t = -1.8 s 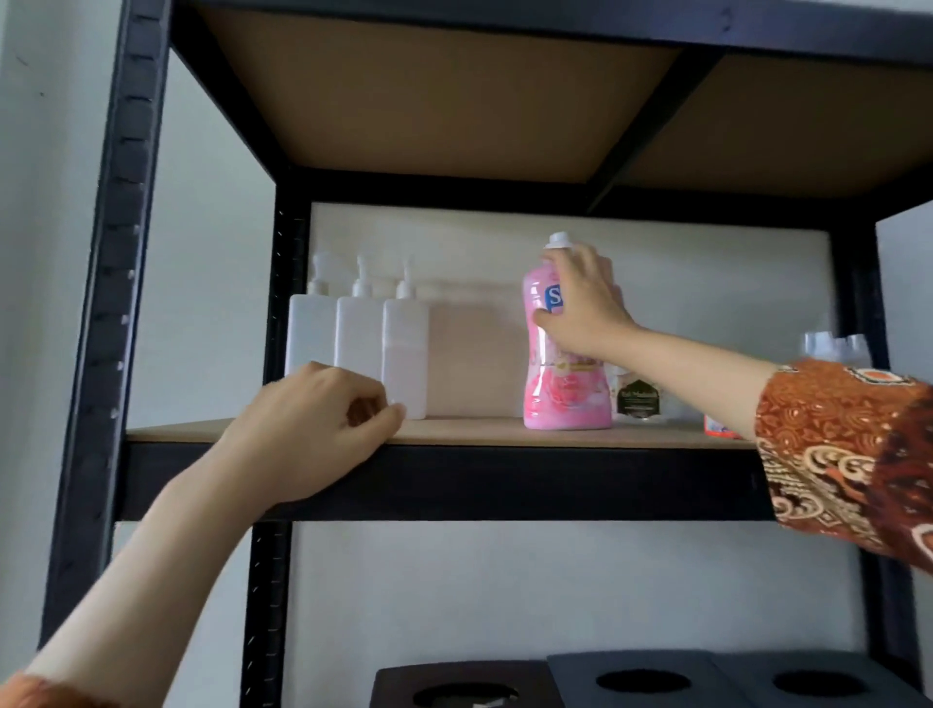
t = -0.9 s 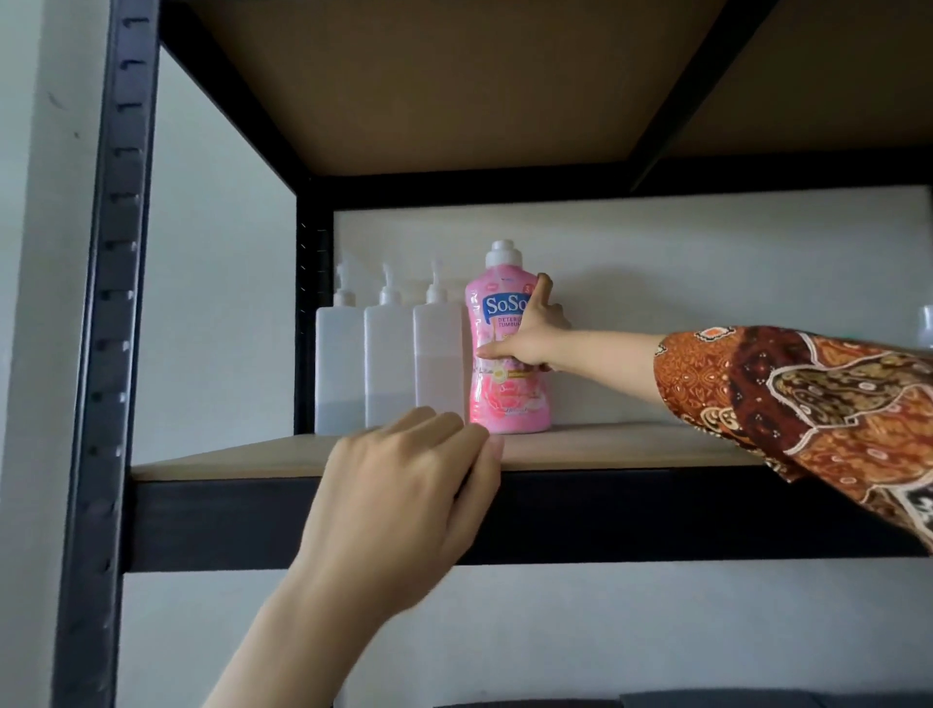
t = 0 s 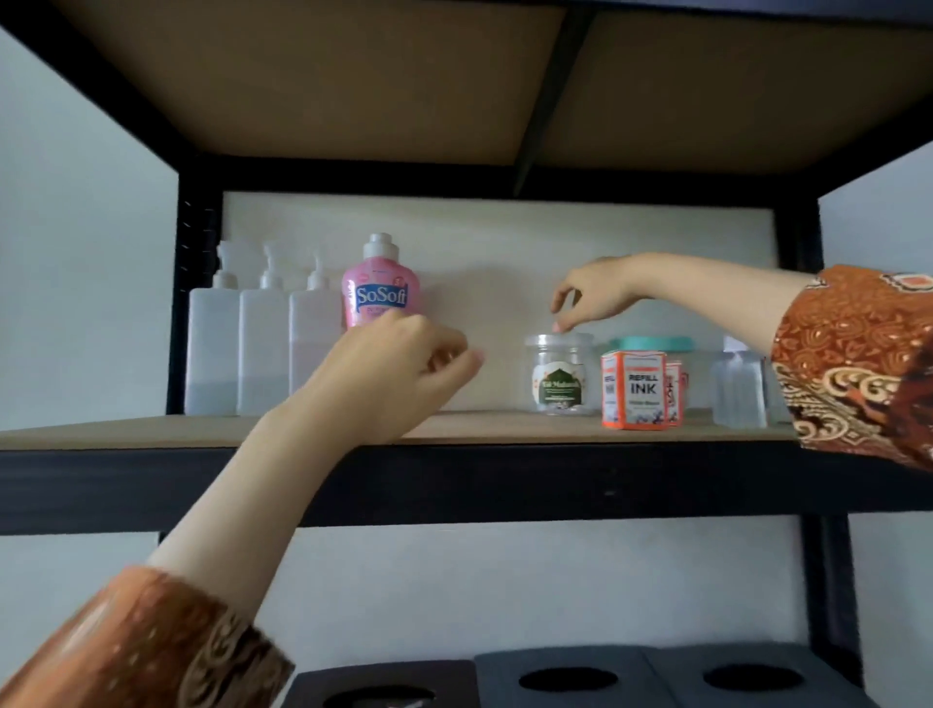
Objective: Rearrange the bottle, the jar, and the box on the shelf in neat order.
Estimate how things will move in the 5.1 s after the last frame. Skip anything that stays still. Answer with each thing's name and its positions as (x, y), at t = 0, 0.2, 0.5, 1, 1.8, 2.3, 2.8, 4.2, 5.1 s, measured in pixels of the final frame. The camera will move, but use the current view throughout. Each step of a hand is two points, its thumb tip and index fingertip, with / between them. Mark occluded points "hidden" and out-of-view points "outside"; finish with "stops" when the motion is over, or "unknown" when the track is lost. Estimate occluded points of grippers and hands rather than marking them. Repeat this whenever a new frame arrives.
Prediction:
clear jar with green Eid Mubarak label: (560, 375) (560, 375) (542, 372) (488, 375) (457, 357) stops
clear jar with teal lid: (652, 350) (652, 350) (652, 350) (652, 350) (652, 350) (641, 355) (533, 374) (532, 362) (532, 362)
orange and white refill ink box: (634, 390) (634, 390) (634, 390) (634, 390) (634, 390) (634, 390) (634, 390) (590, 388) (578, 386)
orange and white refill ink box: (672, 391) (672, 391) (672, 391) (672, 391) (672, 391) (672, 391) (672, 391) (672, 391) (646, 390)
left hand: (484, 339)/(454, 380) (483, 389)/(471, 421) (475, 391)/(475, 416) (484, 397)/(484, 430) (501, 392)/(488, 424) (551, 392)/(528, 427) (543, 390)/(534, 423) (549, 392)/(539, 422) (543, 392)/(542, 420)
right hand: (553, 330)/(555, 314) (561, 347)/(556, 321) (546, 371)/(526, 331) (495, 365)/(476, 329) (548, 328)/(550, 310) (633, 360)/(645, 336) (525, 360)/(526, 346) (585, 389)/(586, 363) (649, 399)/(637, 368)

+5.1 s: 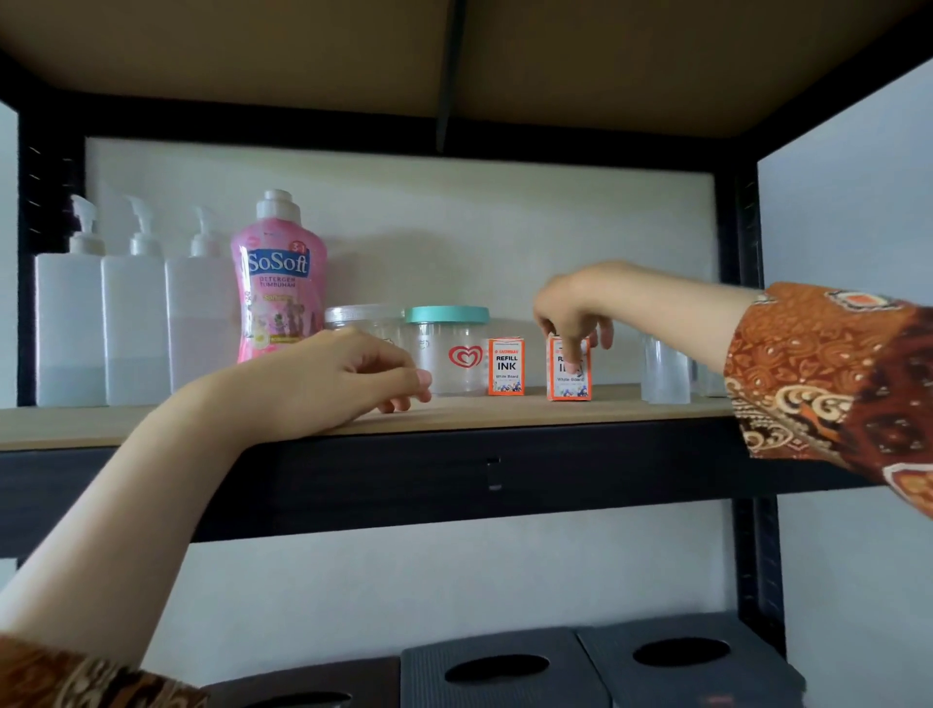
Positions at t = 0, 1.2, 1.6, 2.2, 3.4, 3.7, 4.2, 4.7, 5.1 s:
orange and white refill ink box: (569, 366) (541, 359) stops
small clear spray bottle with white nozzle: (665, 366) (665, 366) (665, 366) (674, 353) (574, 355) (606, 338) stops
small clear spray bottle: hidden hidden (659, 356) (659, 356) (659, 356) (659, 356) (623, 355) (592, 355) (616, 346)
left hand: (433, 370)/(437, 403) (441, 372)/(430, 403) (583, 352)/(562, 382) (657, 374)/(623, 405) (648, 366)/(615, 410) (653, 370)/(619, 412) (655, 368)/(626, 410) (653, 367)/(623, 412) (657, 366)/(631, 413)
right hand: (574, 375)/(566, 343) (544, 312)/(541, 288) (676, 289)/(640, 269) (659, 308)/(651, 293) (564, 322)/(560, 299) (642, 290)/(619, 286) (615, 318)/(605, 311) (590, 323)/(578, 306) (650, 308)/(621, 288)

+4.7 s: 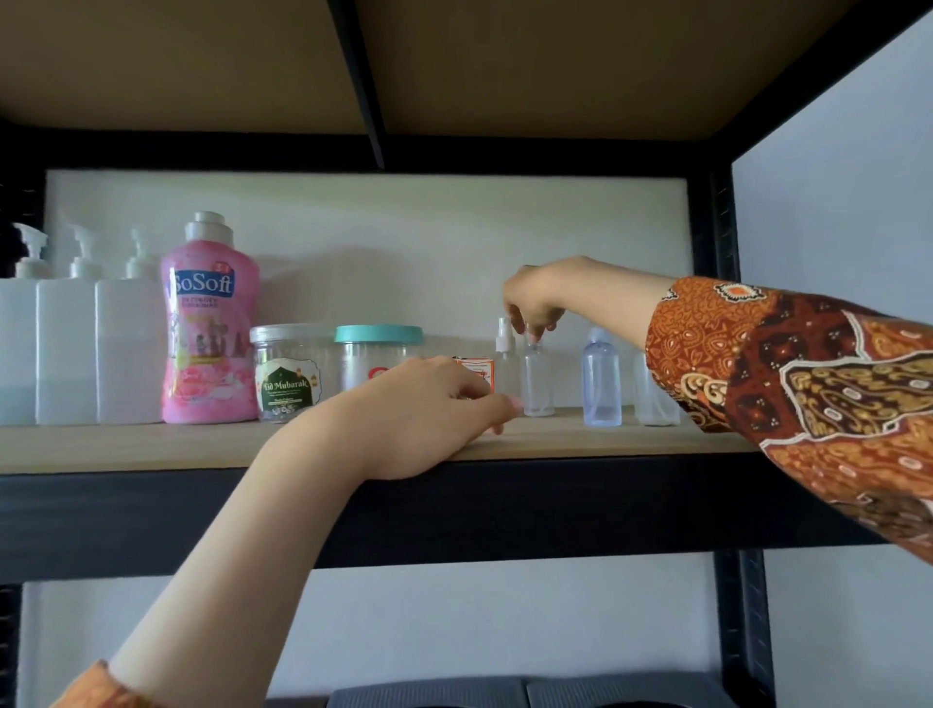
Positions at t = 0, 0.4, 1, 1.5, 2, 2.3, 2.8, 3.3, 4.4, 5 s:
small bluish spray bottle: (601, 377) (601, 377) (572, 374) stops
small clear spray bottle: (653, 391) (653, 391) (653, 391) (653, 391) (648, 375) (645, 376) (611, 373) (611, 373) (649, 371) (649, 371)
small clear spray bottle: hidden hidden hidden hidden (713, 376) (713, 376) (713, 376) (713, 376) (646, 370) (626, 370)
left hand: (527, 393)/(505, 443) (530, 391)/(514, 444) (533, 391)/(508, 444) (529, 396)/(511, 441) (624, 406)/(590, 432) (627, 399)/(596, 436) (613, 395)/(597, 433) (613, 394)/(600, 431) (624, 396)/(600, 429) (643, 392)/(612, 419)
right hand: (533, 341)/(526, 322) (578, 324)/(559, 303) (567, 341)/(551, 312) (580, 317)/(570, 287) (624, 326)/(623, 319) (612, 320)/(610, 314) (586, 329)/(575, 306) (592, 330)/(575, 306) (631, 316)/(612, 306) (661, 345)/(647, 328)

